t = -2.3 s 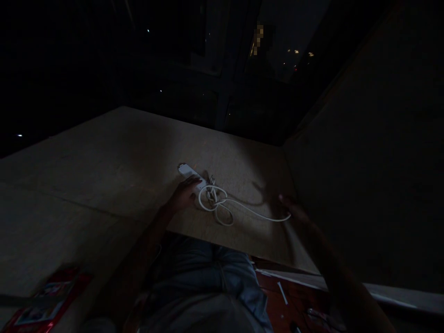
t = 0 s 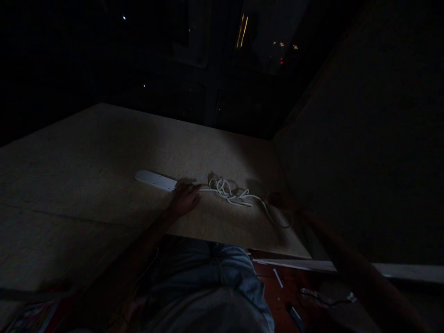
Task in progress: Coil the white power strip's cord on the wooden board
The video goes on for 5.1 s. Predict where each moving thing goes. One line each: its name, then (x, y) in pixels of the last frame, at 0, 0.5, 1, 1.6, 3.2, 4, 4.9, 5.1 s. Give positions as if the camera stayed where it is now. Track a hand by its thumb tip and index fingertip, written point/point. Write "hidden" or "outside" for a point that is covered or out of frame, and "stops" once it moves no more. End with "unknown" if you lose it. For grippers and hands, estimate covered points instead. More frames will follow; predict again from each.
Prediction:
white power strip with cord: (157, 181) (158, 182) (168, 184) (172, 188) (173, 191) stops
left hand: (199, 196)/(203, 187) (198, 187)/(195, 192) (200, 185)/(197, 185) (197, 203)/(201, 190) (210, 225)/(204, 217) (210, 215)/(204, 210) (210, 211)/(206, 207) (208, 210)/(204, 207)

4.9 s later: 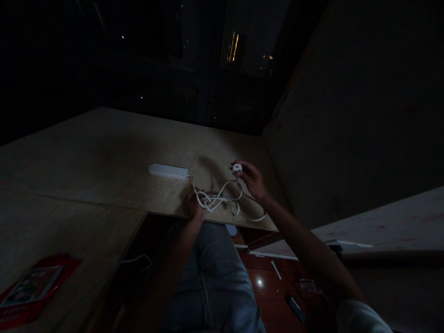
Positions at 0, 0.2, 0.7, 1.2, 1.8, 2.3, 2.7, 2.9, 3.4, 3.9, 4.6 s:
white power strip with cord: (169, 171) (169, 170) (162, 169) (163, 171) (164, 173) (160, 178) (158, 179) (159, 178) (163, 181) (160, 183) (159, 183)
left hand: (203, 193)/(199, 191) (201, 192)/(197, 190) (193, 186)/(190, 187) (196, 192)/(192, 186) (208, 188)/(205, 174) (209, 182)/(203, 186) (203, 173)/(205, 179) (195, 169)/(200, 174) (195, 169)/(200, 176) (198, 172)/(197, 174) (189, 164)/(194, 169)
right hand: (237, 172)/(235, 164) (275, 147)/(275, 142) (304, 156)/(303, 157) (261, 165)/(262, 170) (212, 168)/(215, 166) (204, 163)/(202, 156) (206, 172)/(212, 166) (220, 177)/(227, 173) (220, 195)/(225, 186) (205, 199)/(207, 195) (219, 214)/(215, 209)

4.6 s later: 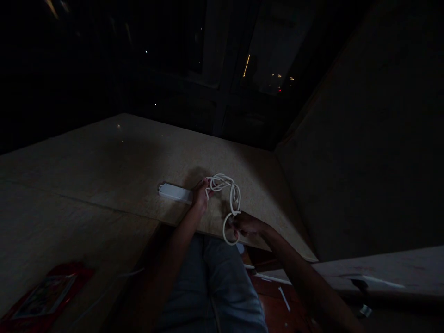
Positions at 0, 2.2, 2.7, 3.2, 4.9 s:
white power strip with cord: (176, 193) (196, 193) (194, 197) (184, 195) (185, 192)
right hand: (235, 231)/(230, 226) (244, 172)/(244, 147) (234, 232)/(227, 205) (224, 219)/(219, 202) (237, 213)/(236, 210)

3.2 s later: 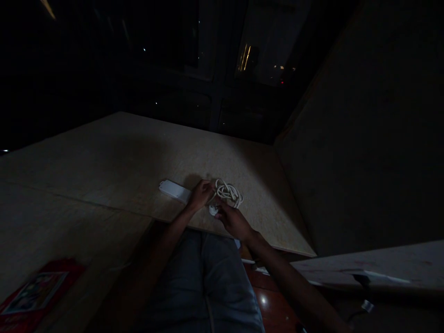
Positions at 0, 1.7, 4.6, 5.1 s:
white power strip with cord: (177, 191) (179, 189) (214, 201) (202, 196)
left hand: (214, 185)/(212, 184) (231, 187)/(231, 191) (177, 189)/(172, 188) (197, 200)/(191, 192)
right hand: (218, 215)/(213, 198) (233, 209)/(232, 206) (237, 172)/(235, 180) (223, 170)/(221, 178)

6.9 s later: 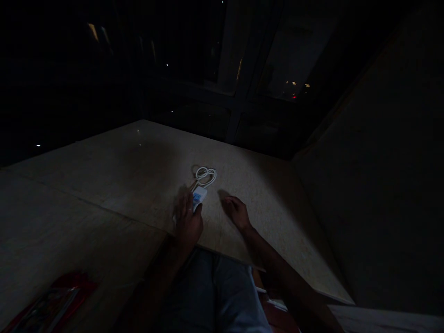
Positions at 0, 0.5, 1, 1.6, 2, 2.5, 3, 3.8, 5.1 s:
white power strip with cord: (194, 203) (191, 204) (191, 204) (191, 204) (191, 204) (191, 204) (198, 207) (209, 211) (202, 206)
left hand: (199, 214)/(203, 205) (243, 229)/(248, 229) (242, 232)/(248, 232) (241, 234)/(248, 233) (241, 234)/(249, 234) (224, 210)/(228, 207) unknown
right hand: (227, 200)/(223, 200) (299, 231)/(292, 228) (302, 233)/(295, 230) (301, 233)/(295, 230) (301, 234)/(295, 232) (300, 235)/(294, 232) (297, 235)/(291, 232) (297, 233)/(291, 231) (269, 225)/(267, 217)

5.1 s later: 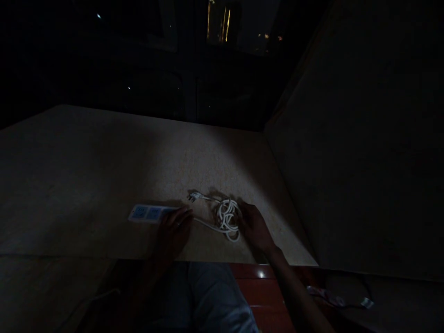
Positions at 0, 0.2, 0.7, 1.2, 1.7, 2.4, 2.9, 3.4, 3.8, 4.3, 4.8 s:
left hand: (187, 224)/(197, 217) (186, 223)/(193, 215) (187, 227)/(193, 215) (191, 230)/(194, 216) (191, 230)/(194, 218) (228, 211)/(225, 204) (215, 207)/(209, 200) (210, 218)/(215, 211) (230, 213)/(225, 215) (206, 206)/(207, 208) (200, 202)/(202, 203)
right hand: (238, 216)/(237, 206) (232, 217)/(230, 206) (238, 221)/(236, 209) (240, 221)/(236, 210) (243, 219)/(236, 210) (244, 222)/(237, 213) (241, 210)/(236, 210) (231, 214)/(223, 211) (229, 213)/(221, 208) (252, 207)/(247, 207) (257, 204)/(256, 204)

